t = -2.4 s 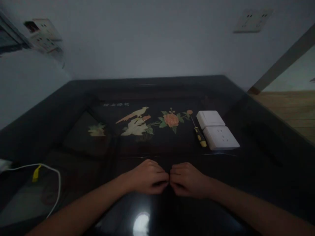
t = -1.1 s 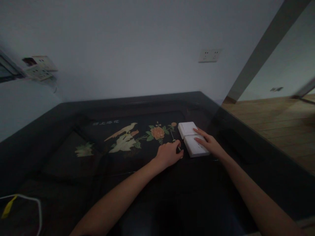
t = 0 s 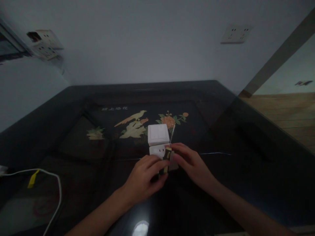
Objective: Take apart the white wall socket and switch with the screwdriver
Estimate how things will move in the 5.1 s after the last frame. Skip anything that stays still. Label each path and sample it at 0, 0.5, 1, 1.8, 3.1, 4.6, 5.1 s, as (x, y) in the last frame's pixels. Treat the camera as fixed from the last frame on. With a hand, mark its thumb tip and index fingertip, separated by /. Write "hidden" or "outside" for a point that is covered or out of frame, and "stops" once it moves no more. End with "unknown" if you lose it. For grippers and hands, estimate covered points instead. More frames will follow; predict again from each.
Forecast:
yellow and black screwdriver: (168, 153) (196, 137) (198, 141) (197, 143) (195, 148) stops
white wall socket box: (160, 155) (164, 158) (164, 159) (164, 159) (162, 170) (161, 166) (168, 167)
left hand: (165, 172)/(172, 165) (157, 162)/(160, 149) (160, 174)/(159, 147) (161, 175)/(160, 144) (169, 180)/(162, 152) (168, 172)/(159, 148) (169, 179)/(162, 148)
right hand: (171, 153)/(165, 148) (195, 141)/(193, 135) (198, 144)/(196, 140) (195, 144)/(197, 138) (166, 191)/(163, 153) (168, 185)/(165, 154) (175, 178)/(169, 156)

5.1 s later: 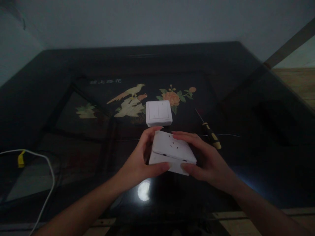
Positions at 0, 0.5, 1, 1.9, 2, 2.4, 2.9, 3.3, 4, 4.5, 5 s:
yellow and black screwdriver: (209, 130) (210, 127) (214, 135) (178, 162) (178, 161) (172, 162) (169, 170) (170, 179) (168, 174) (169, 171) (170, 169)
white wall socket box: (171, 153) (168, 152) (156, 136) (148, 130) (148, 129) (147, 129) (150, 131) (156, 136) (156, 131) (158, 133) (158, 134)
left hand: (172, 168)/(163, 130) (170, 162)/(166, 137) (161, 152)/(144, 119) (155, 144)/(137, 117) (155, 143)/(137, 118) (153, 142)/(138, 122) (155, 144)/(139, 125) (164, 154)/(135, 113) (162, 153)/(142, 112) (164, 150)/(145, 122) (165, 149)/(144, 124)
right hand: (178, 164)/(172, 140) (198, 129)/(199, 118) (207, 134)/(203, 116) (184, 166)/(168, 155) (183, 166)/(168, 154) (177, 169)/(166, 154) (167, 176)/(164, 148) (164, 175)/(181, 143) (163, 169)/(180, 140) (166, 167)/(180, 142) (167, 164)/(179, 141)

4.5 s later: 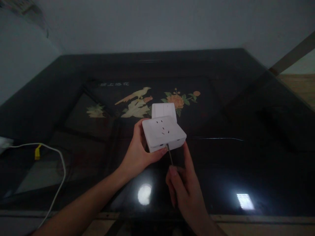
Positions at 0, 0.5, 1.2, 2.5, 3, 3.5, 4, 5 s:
yellow and black screwdriver: (173, 169) (175, 167) (175, 165) (180, 183) (175, 176) (174, 174) (185, 171) (213, 110)
white wall socket box: (164, 133) (163, 134) (165, 135) (155, 132) (153, 129) (152, 128) (156, 135) (153, 138)
white socket cover frame: hidden hidden hidden (166, 129) (168, 129) (166, 128) (195, 118) (221, 101)
left hand: (169, 149)/(151, 123) (169, 149)/(150, 124) (170, 149)/(151, 125) (171, 150)/(139, 109) (169, 148)/(141, 114) (168, 146)/(139, 115) (172, 154)/(147, 116) (147, 133)/(155, 119)
right hand: (170, 166)/(184, 143) (172, 163)/(182, 143) (172, 160)/(183, 143) (171, 163)/(163, 152) (168, 160)/(162, 147) (167, 159)/(164, 145) (175, 155)/(168, 145) (209, 116)/(212, 110)

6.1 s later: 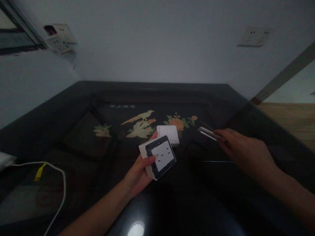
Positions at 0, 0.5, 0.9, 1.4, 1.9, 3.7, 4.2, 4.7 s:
yellow and black screwdriver: (214, 131) (148, 115) (133, 122) (167, 124) (216, 140) hidden hidden (228, 163)
white wall socket box: (158, 157) (173, 178) (171, 180) (170, 174) (173, 170) (168, 165) (170, 168) (178, 172)
white socket cover frame: (209, 134) (135, 128) (125, 136) stops
left hand: (158, 156)/(156, 136) (171, 179)/(176, 152) (172, 190)/(180, 160) (167, 163)/(169, 151) (169, 164)/(167, 151) (177, 172)/(164, 149) (176, 175)/(166, 150) (178, 189)/(174, 157)
right hand: (219, 138)/(214, 133) (141, 120)/(141, 118) (127, 127)/(128, 124) (166, 131)/(159, 116) (215, 148)/(219, 137) unknown

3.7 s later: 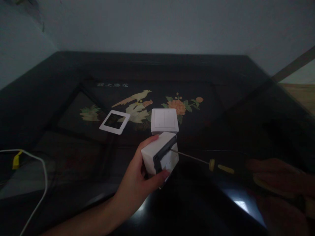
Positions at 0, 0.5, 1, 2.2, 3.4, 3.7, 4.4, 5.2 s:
yellow and black screwdriver: hidden hidden (248, 165) (242, 169) (212, 143) (213, 143) (208, 147) (211, 146)
white wall socket box: (161, 159) (164, 162) (173, 168) (172, 164) (172, 161) stops
left hand: (172, 169)/(159, 138) (171, 172)/(161, 140) (172, 187)/(170, 149) (167, 179)/(168, 145) (167, 176)/(168, 142) stops

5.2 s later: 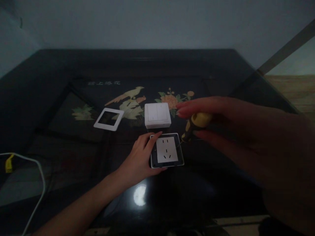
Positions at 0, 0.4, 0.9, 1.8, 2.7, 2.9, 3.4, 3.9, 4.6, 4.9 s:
right hand: (192, 129)/(175, 117) (194, 127)/(175, 111) (189, 130)/(175, 112) (192, 127)/(174, 113) (189, 128)/(176, 109) (185, 125)/(177, 111) (189, 127)/(173, 115) (194, 134)/(172, 126) (190, 131)/(176, 121) (195, 135)/(170, 116)

